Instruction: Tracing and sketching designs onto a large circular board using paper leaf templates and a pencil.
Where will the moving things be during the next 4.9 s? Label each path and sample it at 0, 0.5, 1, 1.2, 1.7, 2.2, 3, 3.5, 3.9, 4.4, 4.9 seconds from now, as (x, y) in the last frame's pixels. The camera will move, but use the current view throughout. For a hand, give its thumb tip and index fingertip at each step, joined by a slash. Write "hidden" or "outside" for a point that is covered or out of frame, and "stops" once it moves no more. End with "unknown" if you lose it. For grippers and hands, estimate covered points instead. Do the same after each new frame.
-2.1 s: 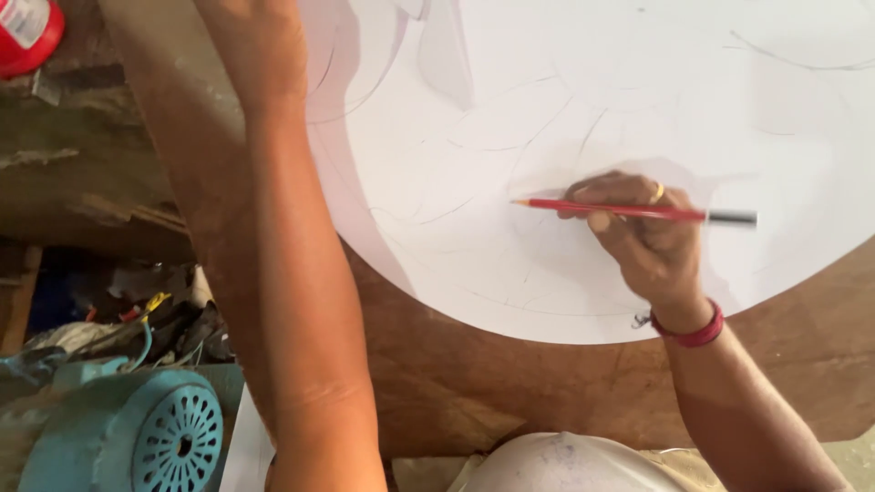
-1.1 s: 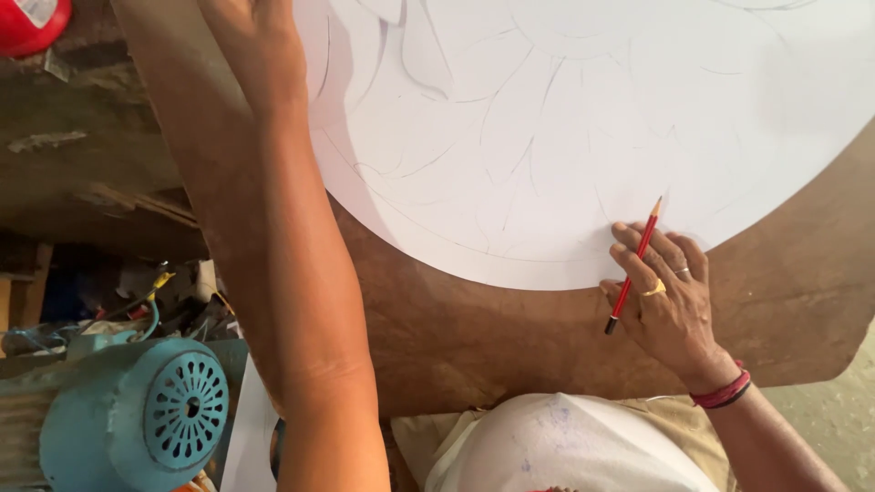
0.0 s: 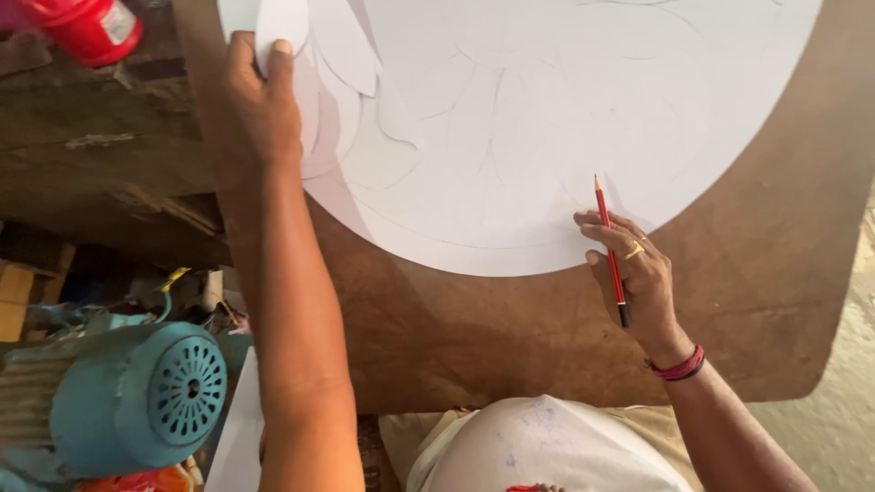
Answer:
red pencil: (611, 251) (614, 243) (679, 231) (692, 224) (756, 205) (789, 185) (777, 216) (845, 183) (739, 274) (688, 352) (799, 246)
paper leaf template: (335, 75) (346, 120) (298, 155) (317, 172) (376, 232) (445, 311) (425, 299) (405, 309) (353, 238) (349, 228) (351, 225)
large white circular board: (520, 75) (517, 68) (507, 79) (510, 80) (523, 50) (542, 51) (540, 64) (528, 67) (546, 116) (551, 158) (541, 135)
left hand: (282, 47)/(280, 51) (285, 93)/(285, 94) (254, 136)/(259, 146) (269, 146)/(276, 142) (338, 198)/(326, 166) (415, 282)/(402, 272) (390, 277)/(391, 255) (361, 280)/(372, 277) (311, 208)/(321, 211) (302, 213)/(311, 216) (314, 212)/(322, 216)
right hand: (587, 251)/(588, 227) (584, 259)/(593, 224) (621, 246)/(670, 207) (634, 240)/(685, 199) (703, 215)/(763, 175) (739, 183)/(799, 152) (728, 221)/(788, 183) (791, 186)/(851, 160) (684, 276)/(752, 240) (629, 383)/(683, 326) (718, 261)/(793, 230)

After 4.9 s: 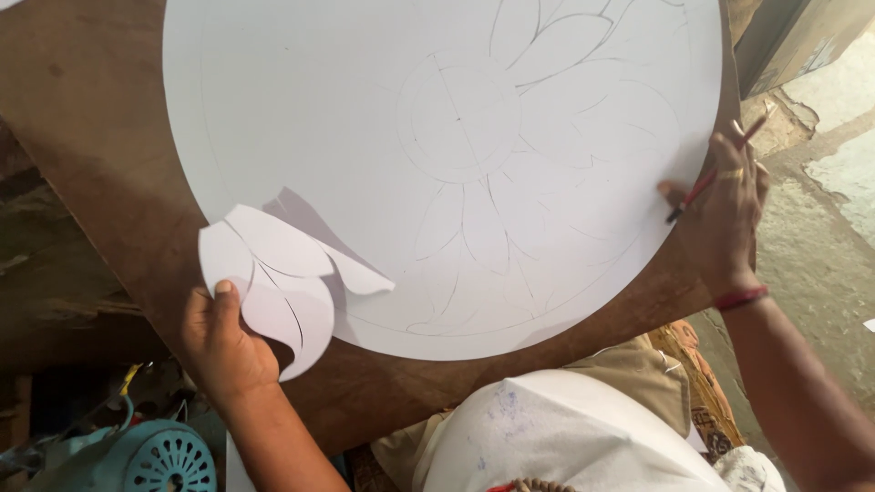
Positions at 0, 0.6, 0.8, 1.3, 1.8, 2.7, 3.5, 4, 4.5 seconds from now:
red pencil: (719, 165) (783, 155) (809, 100) outside (554, 239) (557, 235) (559, 243) (564, 234) (556, 230)
paper leaf template: (273, 280) (301, 268) (324, 270) (304, 272) (321, 251) (343, 279) (387, 197) (390, 184) (358, 187)
large white circular board: (446, 123) (505, 122) (493, 106) (385, 82) (340, 89) (368, 117) (360, 147) (390, 169) (390, 169)
left hand: (227, 281)/(238, 282) (254, 262)/(260, 252) (265, 262)/(276, 263) (249, 268)/(265, 272) (256, 263)/(279, 266) (292, 269)/(295, 264) (338, 201)/(338, 162) (341, 184)/(338, 144) (300, 186)/(292, 148)
right hand: (650, 199)/(710, 151) (737, 156)/(776, 132) (767, 108)/(798, 83) outside (525, 273)/(536, 215) (526, 255)/(540, 214) (525, 262)/(540, 226) (527, 258)/(542, 221) (527, 248)/(538, 214)

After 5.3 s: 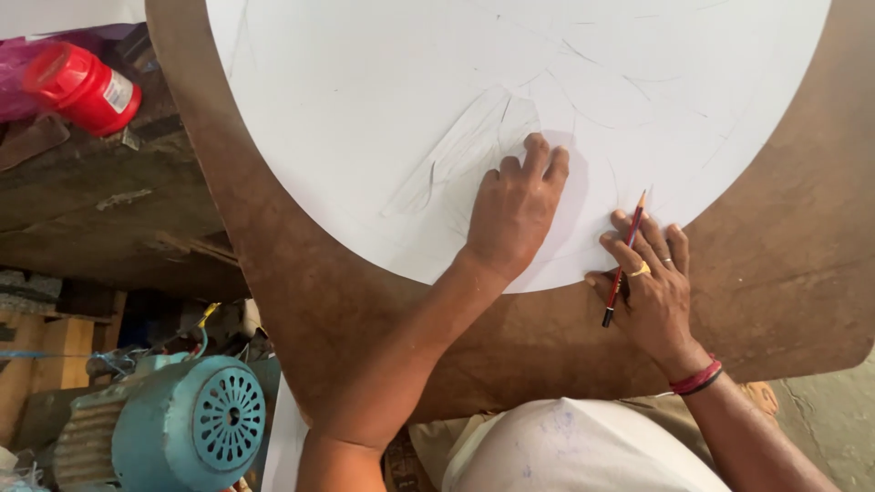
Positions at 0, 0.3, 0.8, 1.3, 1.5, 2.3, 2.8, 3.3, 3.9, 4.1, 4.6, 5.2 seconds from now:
red pencil: (625, 258) (624, 259) (623, 255) (626, 251) (615, 241) (559, 235) stops
paper leaf template: (479, 157) (487, 163) (486, 168) (487, 171) (492, 181) (484, 171) (488, 167) stops
left hand: (526, 183)/(542, 154) (495, 183)/(517, 154) (489, 238)/(472, 177) (501, 234)/(466, 176) (500, 233)/(467, 176) (497, 239)/(464, 181) (484, 247)/(464, 191) stops
right hand: (587, 274)/(606, 239) (587, 275)/(606, 241) (583, 271)/(604, 238) (583, 269)/(603, 236) (573, 265)/(593, 230) (527, 268)/(539, 223) (535, 257)/(543, 223) stops

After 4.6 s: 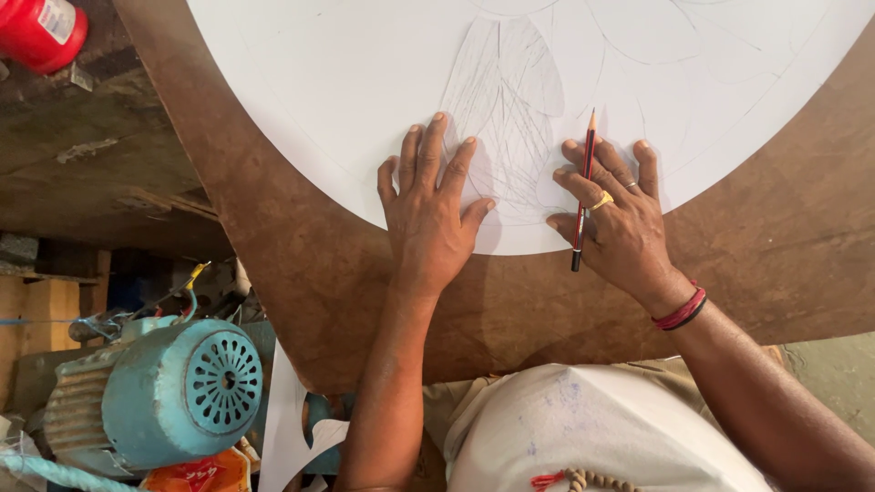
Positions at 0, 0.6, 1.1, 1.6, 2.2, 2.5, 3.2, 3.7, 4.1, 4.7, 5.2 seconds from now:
red pencil: (584, 190) (584, 193) (584, 193) (584, 193) (583, 193) (576, 197) (570, 200) (569, 200) (613, 177) (589, 181) (672, 161)
right hand: (550, 217)/(562, 178) (549, 221)/(560, 180) (549, 221)/(559, 181) (548, 221)/(559, 181) (549, 222)/(559, 182) (545, 224)/(552, 185) (535, 234)/(546, 189) (536, 231)/(547, 186) (577, 197)/(580, 165) (551, 213)/(563, 172) (623, 180)/(639, 144)

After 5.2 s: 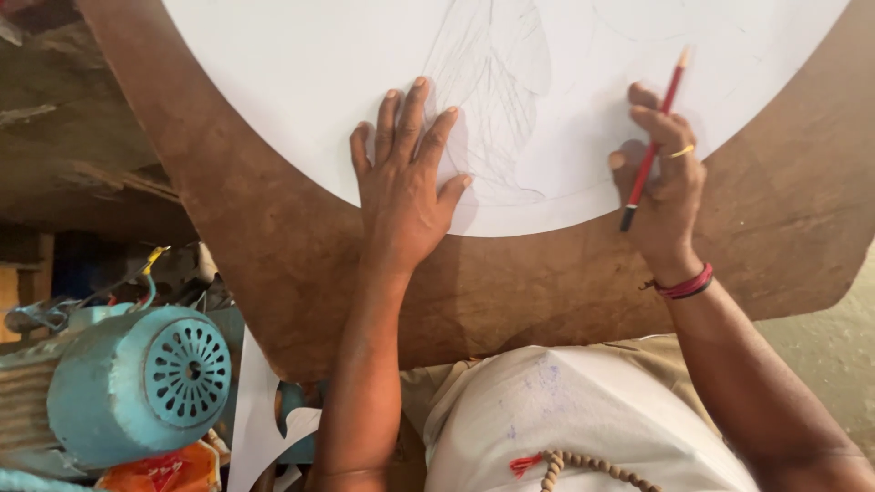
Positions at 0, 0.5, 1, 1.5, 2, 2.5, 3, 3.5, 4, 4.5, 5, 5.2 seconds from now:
red pencil: (655, 139) (708, 163) (700, 167) (693, 171) (661, 192) (600, 223) (571, 231) (569, 237) (568, 239) stops
right hand: (607, 159)/(623, 122) (665, 171)/(692, 136) (646, 183)/(678, 146) (643, 185)/(673, 151) (620, 205)/(646, 171) (574, 233)/(587, 201) (544, 250)/(550, 220) (547, 256)/(548, 224) (546, 258)/(548, 226) (546, 260)/(546, 228) stops

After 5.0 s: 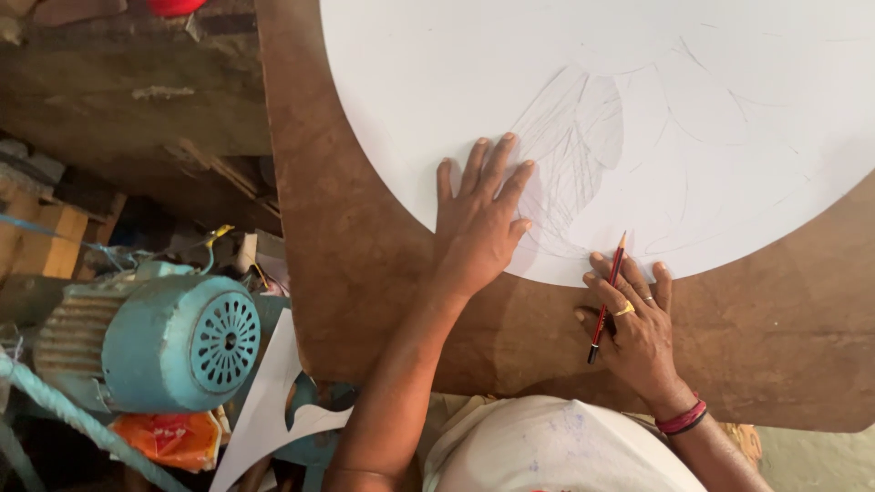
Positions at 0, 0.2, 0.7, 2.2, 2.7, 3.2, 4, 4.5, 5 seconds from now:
red pencil: (607, 298) (606, 296) (601, 294) (606, 295) (610, 293) (626, 293) (696, 308) (776, 309) (810, 333)
left hand: (531, 224)/(529, 164) (523, 212)/(524, 160) (531, 207)/(522, 165) (549, 220)/(530, 162) (551, 219)/(533, 161) (560, 228)/(536, 160) stops
right hand: (580, 311)/(588, 279) (578, 309)/(588, 278) (573, 308)/(581, 276) (578, 309)/(589, 273) (583, 306)/(593, 272) (595, 304)/(608, 274) (669, 305)/(675, 278) (742, 302)/(763, 280) (787, 317)/(789, 287)

